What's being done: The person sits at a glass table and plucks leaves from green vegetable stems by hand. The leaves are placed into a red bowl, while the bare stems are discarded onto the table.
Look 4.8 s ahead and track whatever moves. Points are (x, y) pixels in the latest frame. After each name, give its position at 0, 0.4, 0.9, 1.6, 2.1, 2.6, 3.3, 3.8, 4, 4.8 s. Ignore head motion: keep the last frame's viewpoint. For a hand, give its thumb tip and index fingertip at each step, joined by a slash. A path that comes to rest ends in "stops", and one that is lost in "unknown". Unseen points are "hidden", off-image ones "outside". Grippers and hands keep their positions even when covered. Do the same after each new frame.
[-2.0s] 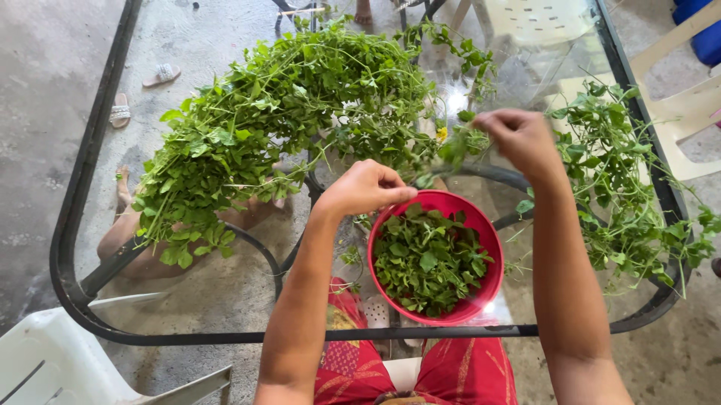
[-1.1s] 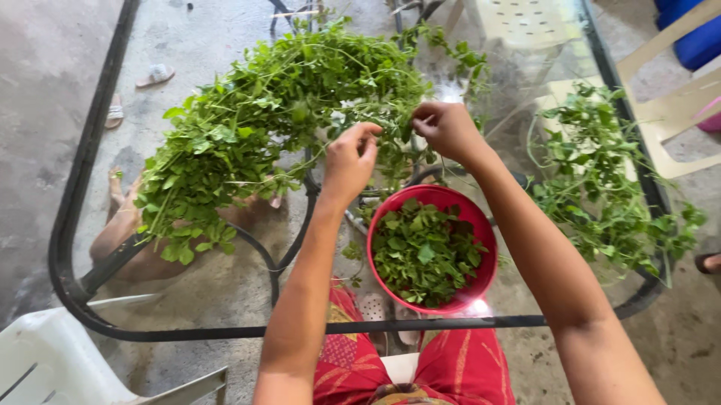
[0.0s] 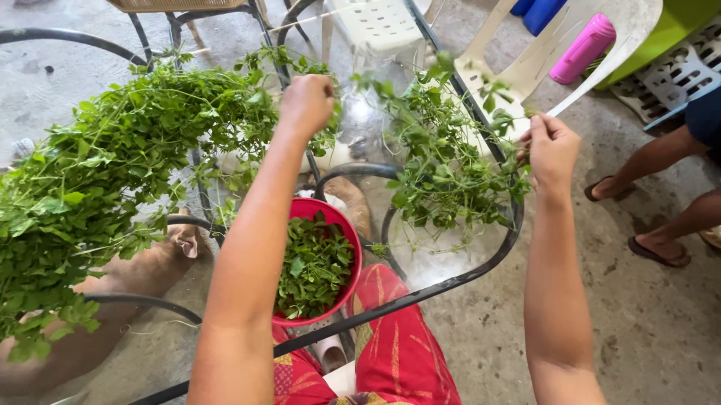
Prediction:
long leafy vine: (453, 126) (447, 138) (449, 145) (449, 145) (449, 145) hidden hidden hidden hidden hidden
leafy green sprig: (302, 74) (317, 80) (272, 66) (234, 125) (282, 163) (288, 180) (323, 166) (293, 136) (279, 138) (284, 155)
left hand: (328, 98)/(332, 93) (311, 84)/(305, 81) (225, 82)/(227, 74) (180, 155)/(183, 146) (227, 186)/(224, 174) (253, 185)/(258, 168) (230, 197)/(243, 201) (258, 177)/(251, 171) (276, 184)/(268, 181) (269, 181)/(267, 182)
right hand: (533, 118)/(526, 115) (454, 155)/(466, 133) (383, 126)/(380, 102) (308, 136)/(298, 130) (324, 154)/(323, 125) (296, 179)/(276, 165) (324, 146)/(320, 158) (303, 164)/(303, 161) (302, 163)/(302, 160) (299, 177)/(297, 164)

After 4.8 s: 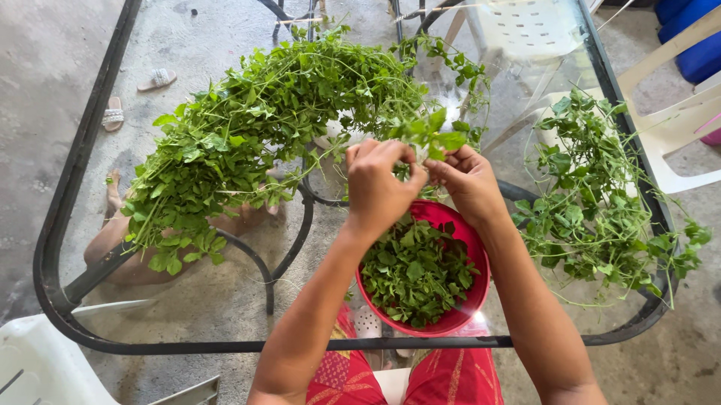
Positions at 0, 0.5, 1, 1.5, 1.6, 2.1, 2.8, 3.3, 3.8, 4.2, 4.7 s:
leafy green sprig: (434, 137) (447, 144) (460, 140) (440, 146) (442, 150) (429, 163) (436, 161) (429, 160) (464, 156) (434, 158) (427, 145)
small handful of plucked leaves: (401, 171) (378, 176) (377, 167) hidden hidden hidden hidden (403, 168) (423, 255) hidden hidden
left hand: (414, 160)/(411, 160) (380, 150)/(385, 149) (407, 155)/(409, 148) (419, 172)/(437, 166) (413, 166)/(432, 156) (414, 163)/(412, 155) (415, 166)/(416, 160) (415, 159)/(413, 159) (429, 268)/(436, 258) (400, 141)/(405, 128) (441, 187)/(443, 179)
right hand: (434, 163)/(435, 149) (448, 150)/(435, 153) (455, 154)/(449, 151) (436, 164)/(437, 149) (435, 169)/(435, 153) (432, 172)/(433, 162) (440, 167)/(442, 159) (430, 168)/(428, 159) (478, 138)/(470, 136) (457, 150)/(449, 149) (451, 153)/(447, 145)

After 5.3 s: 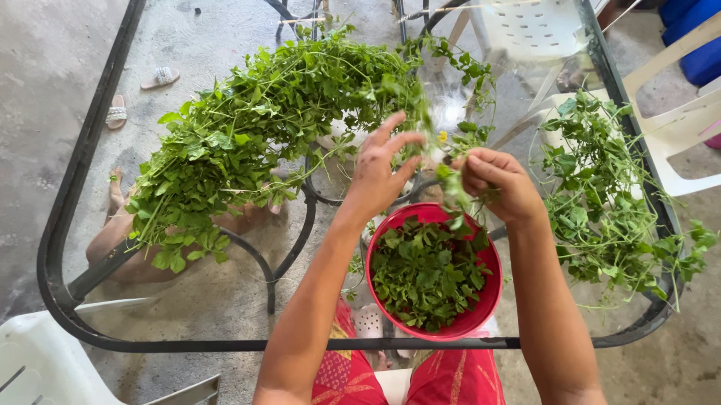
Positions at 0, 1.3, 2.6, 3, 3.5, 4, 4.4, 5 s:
leafy green sprig: (451, 174) (449, 150) (474, 152) (463, 164) (444, 165) (444, 149) (442, 150) (437, 155)
left hand: (418, 162)/(419, 137) (415, 131)/(409, 107) (411, 92)/(409, 75) (413, 135)/(421, 125) (432, 157)/(435, 153) (417, 145)/(427, 140) (421, 143)/(427, 139) (427, 152)/(426, 153)
right hand: (474, 160)/(460, 165) (467, 161)/(461, 161) (497, 135)/(487, 130) (475, 141)/(465, 140) (445, 162)/(444, 151) (462, 152)/(457, 148) (458, 154)/(456, 152) (447, 160)/(447, 155)

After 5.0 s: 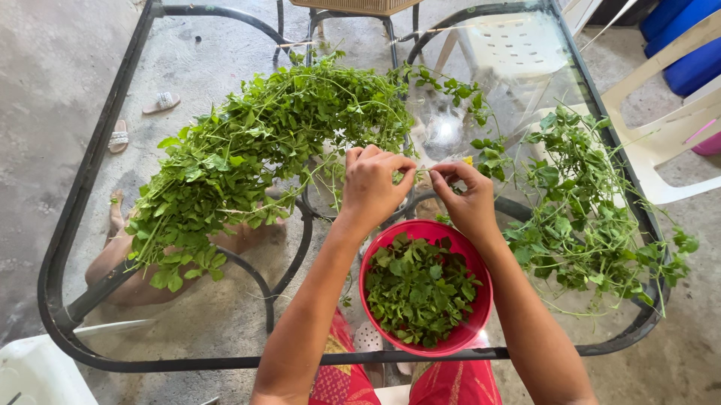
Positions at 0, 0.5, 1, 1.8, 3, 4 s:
left hand: (413, 169)/(412, 170) (399, 166)/(398, 165) (424, 173)/(418, 166) (422, 170)/(419, 165) (419, 158)/(422, 156) (416, 176)/(414, 177)

